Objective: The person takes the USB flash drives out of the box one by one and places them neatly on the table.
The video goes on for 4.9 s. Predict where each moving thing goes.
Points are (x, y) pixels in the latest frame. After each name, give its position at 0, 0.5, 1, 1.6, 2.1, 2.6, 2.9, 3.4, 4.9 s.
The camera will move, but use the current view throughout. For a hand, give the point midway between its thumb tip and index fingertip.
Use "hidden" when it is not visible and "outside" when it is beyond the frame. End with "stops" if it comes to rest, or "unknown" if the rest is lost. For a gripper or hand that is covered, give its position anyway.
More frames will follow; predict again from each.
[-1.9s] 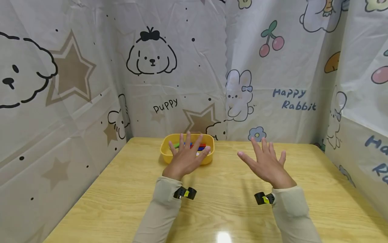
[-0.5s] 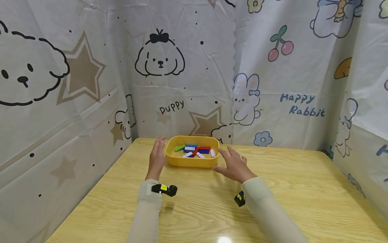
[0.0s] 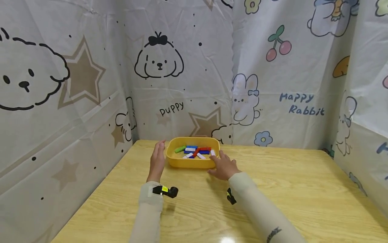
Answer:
yellow plastic box: (193, 153) (198, 155) (207, 163) (221, 172) (229, 173) stops
left hand: (161, 141) (162, 140) (164, 139) (169, 140) (172, 140) (178, 142) (193, 148) (206, 157) (202, 162)
right hand: (204, 162) (212, 166) (222, 176) (238, 184) (245, 186) (245, 186) (245, 186) (244, 185) (241, 172)

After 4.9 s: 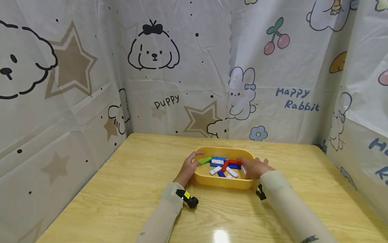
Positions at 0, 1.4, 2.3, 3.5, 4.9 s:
white USB flash drive: (244, 169) (242, 164) (240, 169) (225, 204) (224, 204)
right hand: (236, 167) (234, 165) (231, 171) (218, 204) (226, 167)

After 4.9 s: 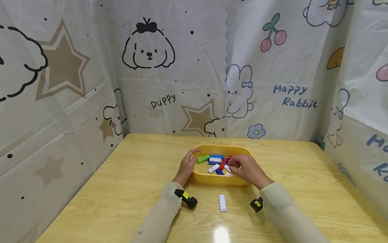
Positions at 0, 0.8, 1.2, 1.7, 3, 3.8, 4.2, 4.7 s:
white USB flash drive: (229, 168) (229, 168) (229, 168) (227, 168) (230, 158) (232, 161) (234, 168) (234, 196)
right hand: (224, 167) (223, 166) (225, 170) (222, 168) (223, 156) (225, 160) (227, 167) (226, 195)

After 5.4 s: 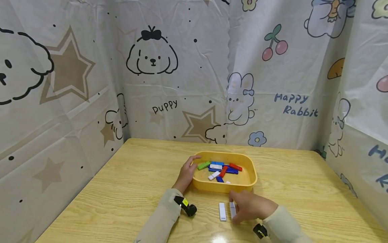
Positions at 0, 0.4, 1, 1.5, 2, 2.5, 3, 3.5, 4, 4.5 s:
right hand: (227, 209) (226, 210) (225, 210) (226, 209) (226, 210) (225, 210) (216, 208) (220, 210) (224, 210) (217, 199)

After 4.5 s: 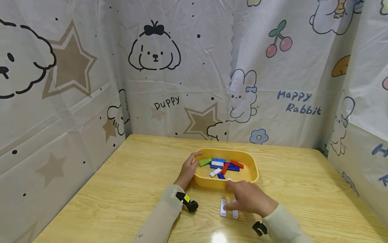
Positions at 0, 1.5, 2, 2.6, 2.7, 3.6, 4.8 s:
white USB flash drive: (215, 172) (215, 172) (215, 172) (217, 173) (217, 173) (218, 169) (220, 163)
right hand: (219, 196) (209, 169) (207, 172) (210, 174) (209, 175) (208, 170) (211, 165)

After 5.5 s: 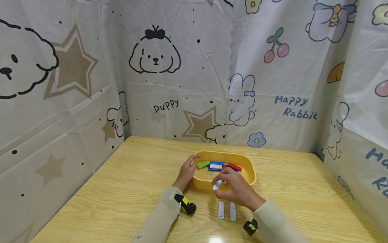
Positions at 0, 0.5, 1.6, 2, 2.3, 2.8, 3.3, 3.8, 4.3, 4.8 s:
white USB flash drive: (217, 185) (214, 198) (212, 208) stops
right hand: (209, 185) (207, 198) (204, 208) (203, 207) (203, 207) (204, 207) (204, 207) (204, 207) (204, 206) (205, 197)

